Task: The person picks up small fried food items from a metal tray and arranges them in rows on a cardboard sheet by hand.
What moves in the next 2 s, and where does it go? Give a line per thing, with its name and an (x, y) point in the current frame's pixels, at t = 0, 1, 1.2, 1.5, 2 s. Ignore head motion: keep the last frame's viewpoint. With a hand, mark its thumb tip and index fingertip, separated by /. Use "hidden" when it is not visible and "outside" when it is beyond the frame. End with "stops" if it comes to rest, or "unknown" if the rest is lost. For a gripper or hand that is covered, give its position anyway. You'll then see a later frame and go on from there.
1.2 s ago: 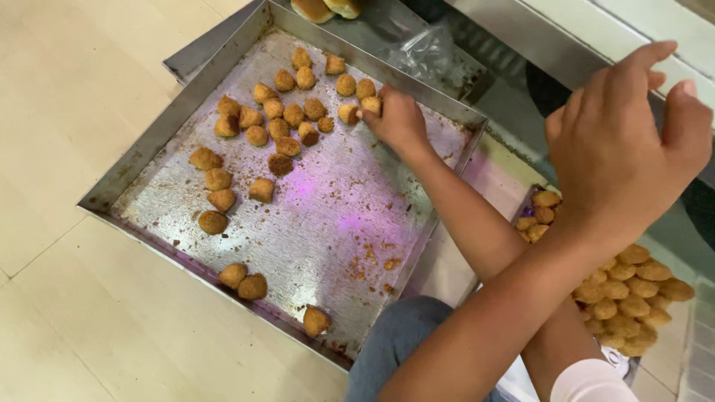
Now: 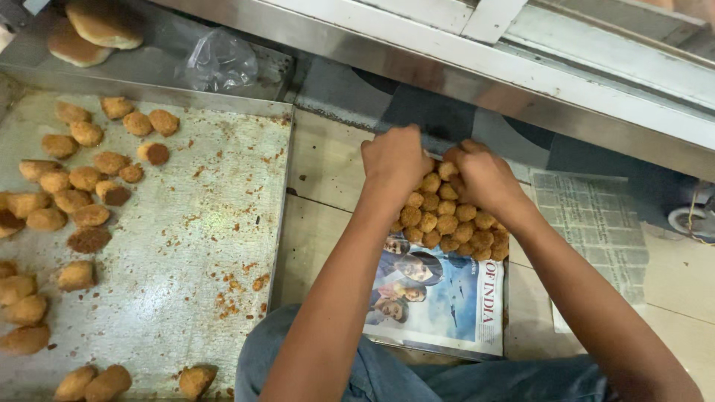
left hand: (420, 155)/(415, 144) (417, 150)/(412, 141) (416, 150)/(412, 141) (414, 149)/(412, 139) (421, 134)/(416, 123)

